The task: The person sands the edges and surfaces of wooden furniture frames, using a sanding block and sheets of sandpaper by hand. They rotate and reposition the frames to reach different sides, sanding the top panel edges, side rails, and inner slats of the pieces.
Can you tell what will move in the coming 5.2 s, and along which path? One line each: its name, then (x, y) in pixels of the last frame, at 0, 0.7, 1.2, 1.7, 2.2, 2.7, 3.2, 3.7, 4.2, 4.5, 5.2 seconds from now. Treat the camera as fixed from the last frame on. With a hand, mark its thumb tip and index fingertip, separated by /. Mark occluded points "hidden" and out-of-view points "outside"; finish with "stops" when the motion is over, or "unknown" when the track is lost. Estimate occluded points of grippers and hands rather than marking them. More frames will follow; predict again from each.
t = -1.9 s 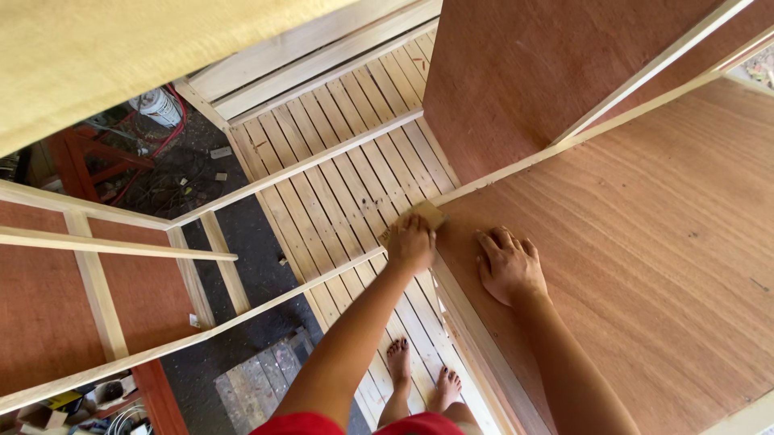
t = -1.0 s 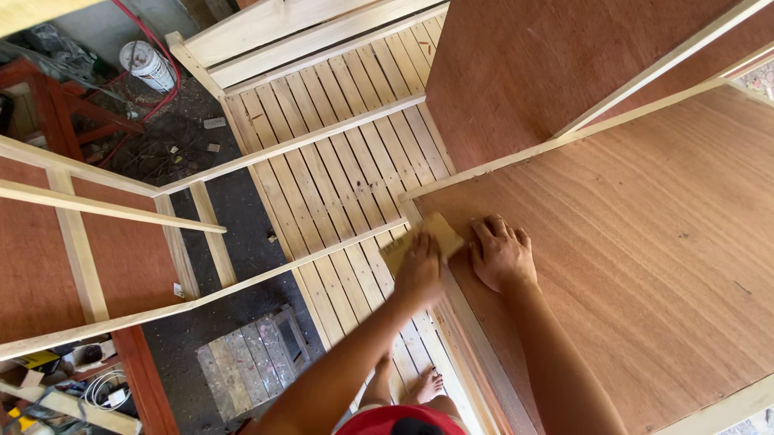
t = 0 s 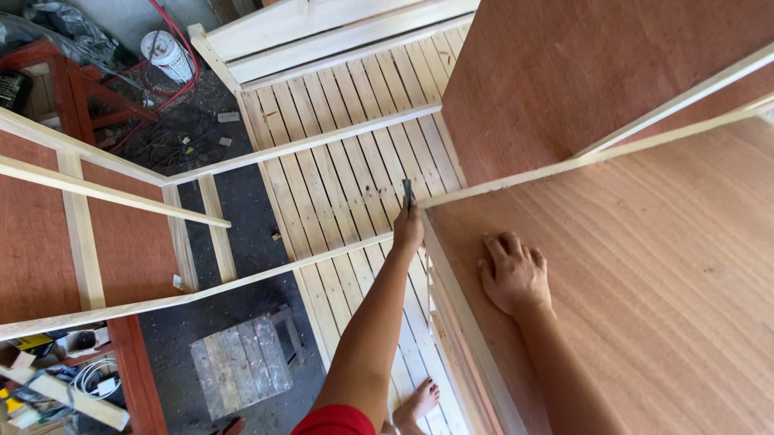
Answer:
folded sandpaper sheet, dark grit with tan backing: (409, 199) (407, 237) (404, 228) (416, 243) (434, 270) (441, 302) (428, 278) (450, 319) (457, 327) (444, 288) (461, 320)
left hand: (417, 194)/(415, 194) (404, 221)/(413, 225) (407, 215)/(417, 223) (423, 237)/(425, 237) (444, 272)/(447, 264) (455, 312)/(455, 293) (444, 288)/(441, 276) (467, 334)/(466, 316) (474, 341)/(479, 321) (461, 298)/(453, 287) (478, 337)/(474, 316)
right hand: (482, 261)/(487, 236) (475, 260)/(480, 234) (476, 259)/(481, 234) (474, 247)/(480, 225) (493, 286)/(491, 249) (534, 350)/(534, 321) (524, 342)/(520, 322) (524, 353)/(518, 334) (537, 358)/(535, 336) stops

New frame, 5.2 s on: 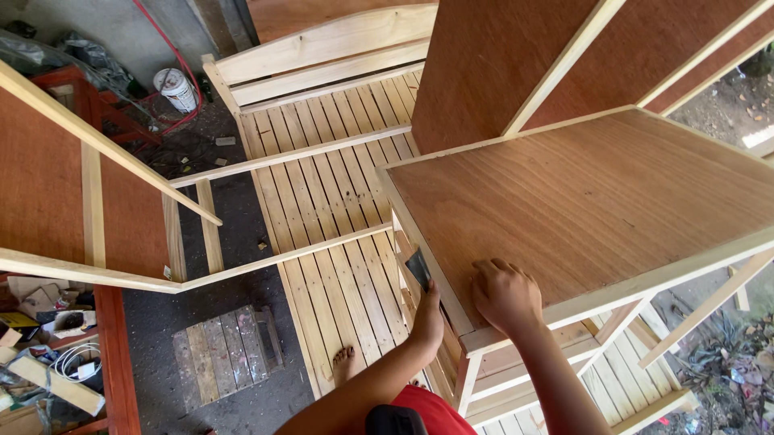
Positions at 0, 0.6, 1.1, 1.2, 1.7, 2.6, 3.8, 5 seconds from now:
folded sandpaper sheet, dark grit with tan backing: (421, 273) (395, 209) (412, 270) (413, 277) (394, 228) (401, 267) (370, 214) (395, 245)
left hand: (433, 278)/(433, 276) (405, 199)/(392, 201) (411, 264)/(427, 264) (414, 275)/(419, 275) (399, 226)/(403, 234) (402, 257)/(417, 262) (372, 196)/(384, 210) (402, 244)/(416, 244)
right hand: (473, 278)/(474, 265) (444, 255)/(450, 235) (451, 237)/(446, 211) (450, 234)/(442, 207) (446, 227)/(435, 201) (416, 220)/(415, 208) (417, 228)/(417, 215) (448, 273)/(446, 243)

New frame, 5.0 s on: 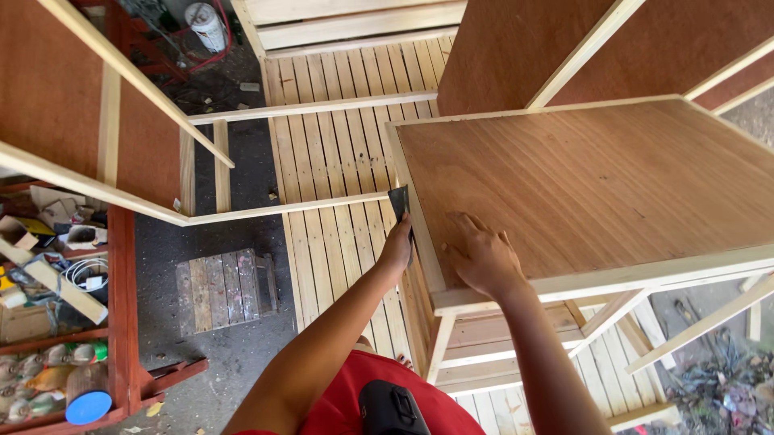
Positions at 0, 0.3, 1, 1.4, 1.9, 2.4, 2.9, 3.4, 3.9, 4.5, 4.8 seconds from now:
folded sandpaper sheet, dark grit with tan backing: (402, 211) (405, 249) (401, 229) (415, 238) (422, 233) (418, 246) (415, 229) (408, 219) (412, 228) (419, 228) (402, 147)
left hand: (408, 212)/(423, 214) (407, 248)/(424, 251) (406, 225)/(417, 225) (426, 252)/(422, 247) (431, 248)/(425, 237) (431, 248)/(425, 247) (425, 240)/(419, 242) (423, 228)/(422, 241) (426, 235)/(420, 245) (429, 234)/(434, 239) (408, 148)/(403, 142)
right hand: (448, 246)/(451, 214) (448, 237)/(452, 215) (457, 240)/(458, 228) (468, 249)/(472, 236) (472, 252)/(475, 240) (474, 258)/(478, 245) (472, 256)/(474, 246) (472, 254)/(475, 243) (472, 252)/(474, 243) (481, 249)/(481, 238) (520, 246)/(519, 231)

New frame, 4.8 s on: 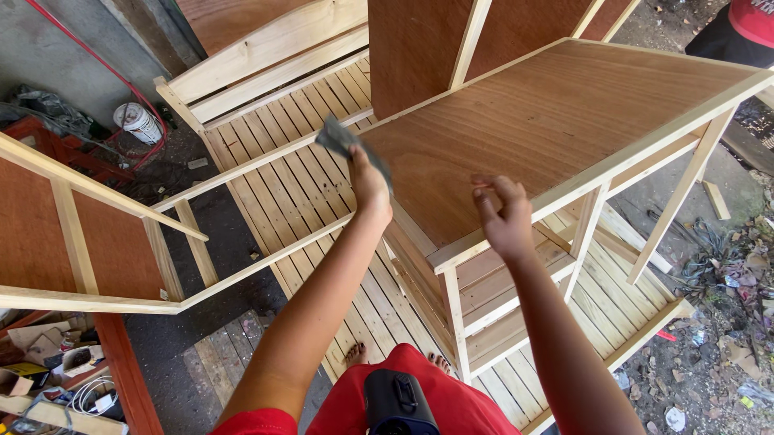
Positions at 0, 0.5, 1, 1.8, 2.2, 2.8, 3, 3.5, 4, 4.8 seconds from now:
folded sandpaper sheet, dark grit with tan backing: (351, 151) (490, 170) (559, 252) (514, 280) (601, 234) (591, 277) (516, 325) (520, 309) (520, 291) (482, 300)
left hand: (356, 149)/(351, 148) (467, 163)/(474, 163) (471, 233)/(475, 213) (471, 266)/(481, 245) (461, 268)/(472, 249) (499, 266)/(514, 243) (499, 270)/(515, 245) (492, 265)/(507, 240) (485, 249)/(501, 227) (463, 295)/(479, 271)
right hand: (477, 190)/(473, 179) (532, 180)/(497, 166) (545, 264)/(585, 237) (475, 288)/(520, 283) (560, 231)/(602, 226) (547, 272)/(595, 273) (475, 318)/(523, 322) (481, 312)/(528, 320) (486, 296)/(528, 299) (449, 331)/(481, 309)

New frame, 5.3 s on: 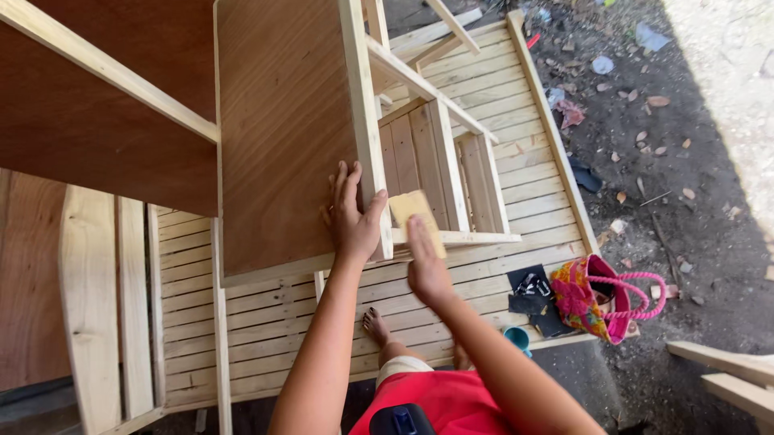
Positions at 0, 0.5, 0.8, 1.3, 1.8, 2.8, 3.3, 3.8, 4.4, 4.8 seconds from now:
folded sandpaper sheet, dark grit with tan backing: (416, 224) (404, 238) (432, 237) (452, 237) (463, 251) (404, 184) (399, 178) (404, 210) (402, 212) (394, 193)
left hand: (384, 195)/(357, 165) (381, 198)/(353, 169) (385, 203)/(356, 170) (386, 216)/(355, 174) (388, 217)/(356, 175) (369, 178)/(343, 148) (370, 176)/(344, 146) (372, 176)/(345, 146) (366, 182)/(341, 152) (361, 185)/(338, 154)
right hand: (422, 259)/(415, 220) (396, 276)/(387, 226) (433, 272)/(427, 232) (449, 258)/(439, 222) (447, 258)/(444, 221) (399, 221)/(378, 187) (399, 222)/(378, 181) (418, 266)/(388, 219) (407, 259)/(381, 215) (400, 237)/(374, 195)

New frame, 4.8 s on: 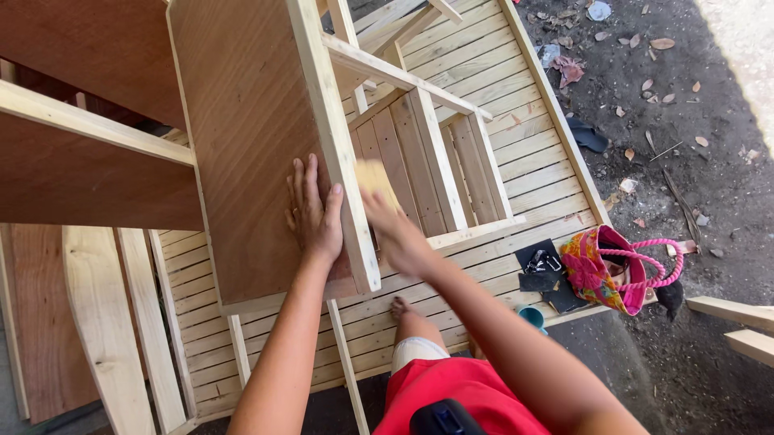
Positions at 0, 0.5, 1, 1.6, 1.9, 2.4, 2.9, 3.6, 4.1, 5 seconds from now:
folded sandpaper sheet, dark grit with tan backing: (376, 190) (356, 99) (409, 51) (342, 69) (349, 97) (339, 86) (341, 91) (342, 83) (343, 106) (338, 109)
left hand: (339, 187)/(310, 156) (336, 186)/(316, 166) (332, 77)/(291, 49) (321, 91)/(275, 76) (320, 95)/(274, 75) (313, 91)/(271, 74) (312, 84)/(269, 67) stops
right hand: (388, 235)/(355, 195) (351, 132)/(329, 99) (409, 84)/(410, 52) (333, 108)/(317, 77) (339, 132)/(325, 96) (334, 129)/(324, 96) (340, 142)/(321, 108) (336, 129)/(324, 99) (337, 127)/(325, 94) (334, 119)/(327, 99)

